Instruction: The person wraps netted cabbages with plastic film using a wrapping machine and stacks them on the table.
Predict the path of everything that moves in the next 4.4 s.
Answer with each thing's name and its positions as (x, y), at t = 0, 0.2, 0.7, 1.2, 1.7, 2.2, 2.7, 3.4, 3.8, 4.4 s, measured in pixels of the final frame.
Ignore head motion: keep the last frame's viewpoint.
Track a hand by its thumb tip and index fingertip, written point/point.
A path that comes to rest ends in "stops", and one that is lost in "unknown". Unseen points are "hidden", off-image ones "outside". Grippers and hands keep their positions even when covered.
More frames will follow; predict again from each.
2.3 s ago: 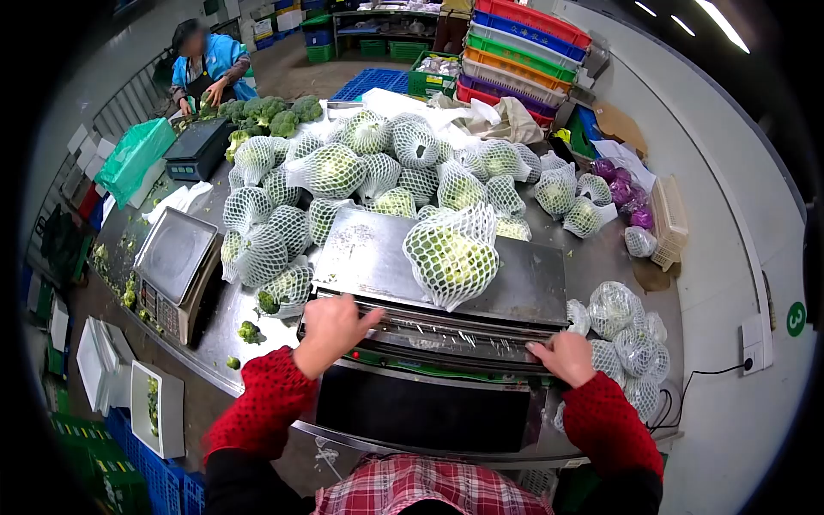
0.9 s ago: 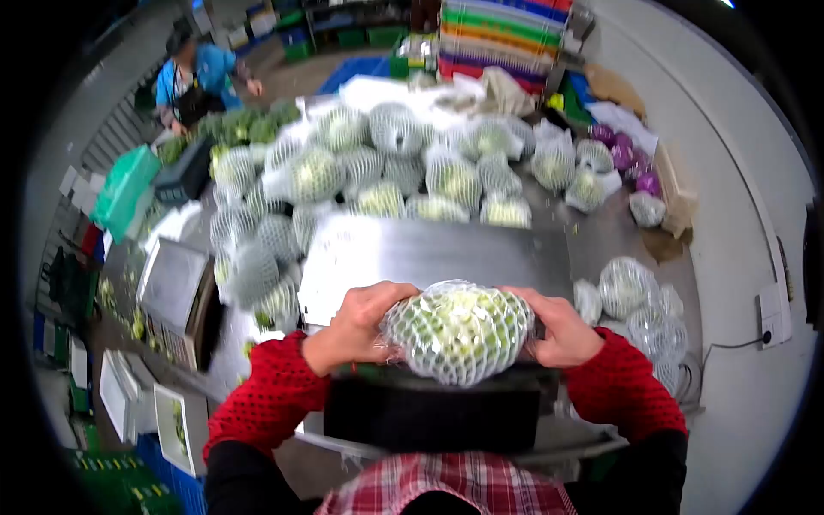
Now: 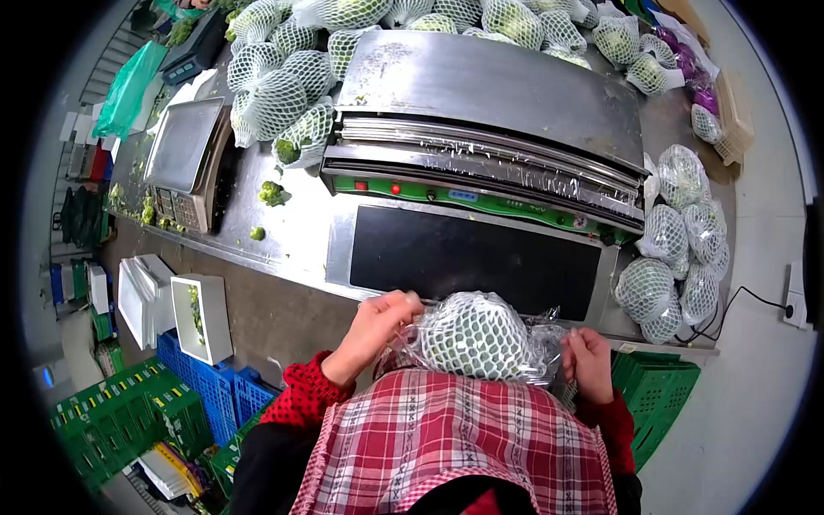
netted cabbage: (472, 337) (473, 337) (476, 337) (478, 345) (455, 395) (548, 310) (649, 238) (718, 171) stops
netted cabbage: (512, 21) (512, 21) (512, 21) (512, 21) (512, 21) (512, 21) (512, 21) outside (545, 63) (545, 63)
clear plastic film: (476, 340) (479, 339) (483, 338) (474, 345) (466, 393) (572, 314) (526, 181) (526, 181) (526, 181) (571, 21)
left hand: (410, 296)/(420, 311) (408, 295)/(409, 307) (417, 311)/(415, 320) (374, 306)/(376, 315) (540, 334)/(540, 302) (585, 335)/(576, 286) (529, 14)/(501, 10) outside (449, 105)/(411, 110) outside
right hand: (573, 330)/(565, 345) (576, 334)/(565, 349) (576, 329)/(564, 342) (573, 352)/(569, 369) (480, 314)/(480, 317) (618, 323)/(625, 289) (736, 157)/(742, 157) outside/(583, 23) (634, 149)/(635, 173) (710, 67)/(699, 68)

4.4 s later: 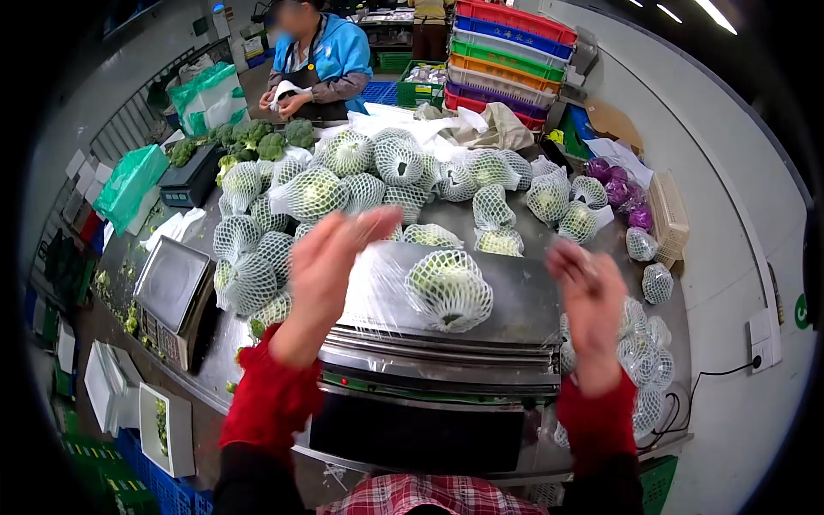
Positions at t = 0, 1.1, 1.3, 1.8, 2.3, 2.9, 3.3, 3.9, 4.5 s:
netted cabbage: (448, 290) (427, 441) (412, 488) outside (651, 350) (690, 373) stops
netted cabbage: (493, 209) (493, 209) (493, 209) (493, 209) (493, 209) (483, 201) (475, 229) (452, 295) (454, 295)
clear plastic film: (451, 277) (432, 442) (417, 490) outside (430, 484) (453, 410) (468, 349) (449, 371) (446, 298)
left hand: (355, 213)/(377, 232) (357, 457)/(366, 469) (340, 483)/(347, 497) outside/(436, 511) (536, 360)/(527, 327) (483, 183)/(465, 197) (458, 219)/(470, 238) (398, 351)/(376, 358) (416, 270)/(419, 249)
right hand: (588, 260)/(575, 267) (517, 442)/(506, 439) (505, 485)/(497, 496) (423, 490)/(417, 483) (696, 358)/(683, 348) (488, 186)/(480, 193) (500, 237)/(503, 210) (524, 365)/(535, 374) (493, 285)/(485, 276)

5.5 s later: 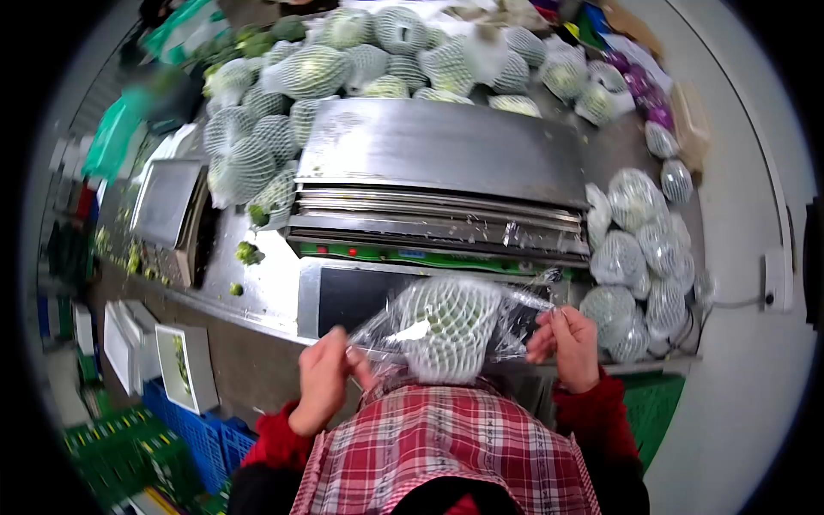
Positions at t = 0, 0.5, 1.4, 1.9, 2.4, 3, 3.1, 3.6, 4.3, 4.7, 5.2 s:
netted cabbage: (447, 328) (423, 385) (676, 216) (684, 218) stops
netted cabbage: (515, 107) (515, 107) (515, 107) (519, 69) (481, 124) (481, 124) (477, 130) (477, 206) (423, 383) (433, 408) (569, 306)
clear plastic film: (448, 328) (420, 383) (477, 241) (477, 241) (477, 241) (488, 115) (477, 143) (472, 217) (434, 381) (430, 405) (441, 226)
left hand: (336, 328)/(351, 359) (444, 370)/(436, 338) (517, 85)/(492, 89) (505, 53)/(504, 60) (390, 144)/(367, 148) (412, 30)/(426, 52) (433, 102)/(433, 106) (423, 213)/(448, 174) (328, 371)/(341, 389) (454, 393)/(461, 375) (538, 326)/(538, 301)
right hand: (557, 310)/(541, 324) (432, 362)/(429, 355) (686, 185)/(695, 180) (542, 68)/(540, 68) (568, 193)/(575, 193) (630, 91)/(614, 93) (546, 128)/(539, 132) (538, 223)/(526, 177) (538, 365)/(528, 380) (417, 384)/(412, 366) (625, 304)/(620, 286)

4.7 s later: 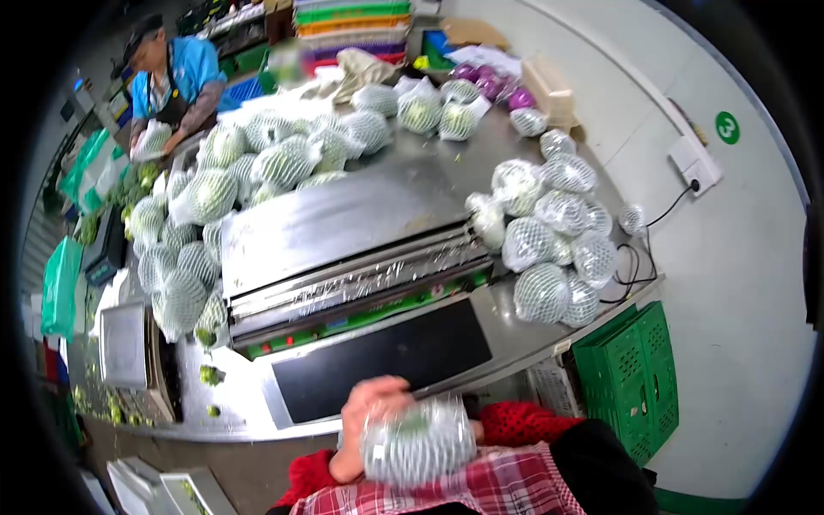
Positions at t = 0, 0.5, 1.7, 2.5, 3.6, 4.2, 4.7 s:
netted cabbage: (416, 443) (494, 304) (516, 126) stops
netted cabbage: (285, 162) (285, 162) (306, 191) (310, 176) (384, 354) (410, 423) (461, 345)
clear plastic film: (416, 443) (351, 289) (351, 289) (359, 285) (392, 345) (410, 422) (456, 341)
left hand: (411, 416)/(409, 399) (443, 329)/(443, 310) (302, 249)/(294, 207) (228, 294)/(235, 324) (328, 390)/(349, 392) (390, 398)/(378, 376) (430, 335)/(425, 308)
right hand: (391, 427)/(381, 415) (528, 275)/(520, 263) (370, 190)/(369, 168) (481, 217)/(493, 234) (455, 349)/(442, 354) (411, 417)/(400, 400) (493, 328)/(469, 311)

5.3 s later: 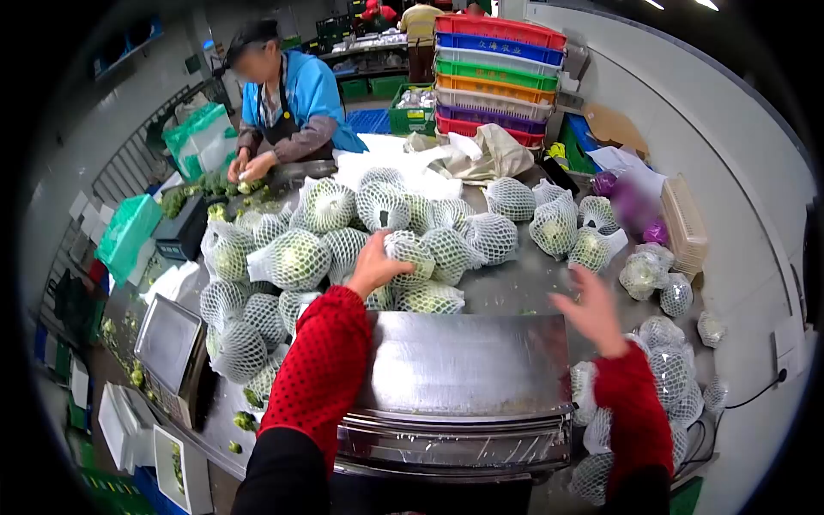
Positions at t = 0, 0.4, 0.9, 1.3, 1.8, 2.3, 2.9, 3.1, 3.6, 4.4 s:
netted cabbage: (408, 257) (402, 355) (372, 406) (372, 406) (419, 370) (444, 512) outside outside (541, 484) (704, 336)
netted cabbage: (449, 254) (449, 254) (449, 254) (449, 254) (449, 254) (449, 254) (449, 254) (449, 254) (449, 254) (479, 291)
clear plastic film: (457, 448) (457, 448) (421, 451) (353, 454) (418, 374) (447, 514) outside outside (421, 451) (421, 451)
left hand: (410, 268)/(389, 232) (399, 309)/(406, 301) (349, 441)/(324, 445) (202, 415)/(232, 426) (391, 382)/(392, 340) outside outside outside outside/(498, 473) (454, 259)/(457, 272)
right hand: (555, 299)/(574, 265) (427, 339)/(452, 303) (522, 445)/(544, 449) (513, 449)/(500, 465) (463, 380)/(453, 353) outside outside outside outside/(570, 489) (522, 328)/(547, 273)

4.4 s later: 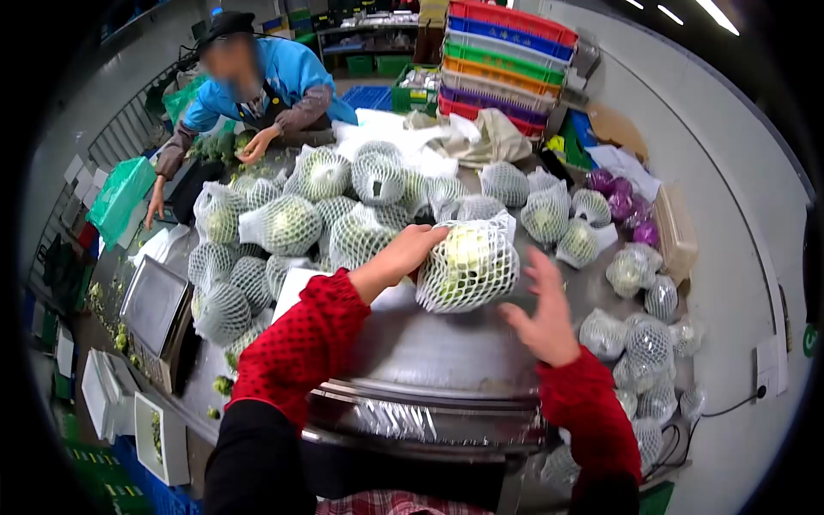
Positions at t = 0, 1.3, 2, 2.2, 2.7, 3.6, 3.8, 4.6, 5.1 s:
netted cabbage: (466, 265) (417, 340) (387, 484) (382, 493) outside (550, 480) (621, 449) (666, 394) (666, 394)
netted cabbage: (362, 239) (362, 239) (362, 239) (362, 239) (362, 239) (362, 239) (362, 239) (398, 226) (413, 314)
clear plastic film: (418, 421) (418, 339) (393, 485) (385, 490) outside hidden hidden (410, 420) (410, 420)
left hand: (444, 231)/(446, 246) (364, 331)/(394, 313) (334, 505)/(339, 495) (290, 482)/(301, 491) outside (510, 474)/(516, 457) (467, 380)/(464, 364) (406, 230)/(374, 212) (409, 325)/(390, 283)
right hand: (507, 304)/(535, 252) (470, 351)/(463, 324) outside/(438, 505) (472, 495)/(466, 490) outside/(406, 512) (540, 496)/(521, 461) (623, 460)/(619, 428) (421, 205)/(409, 211) (457, 326)/(457, 310)

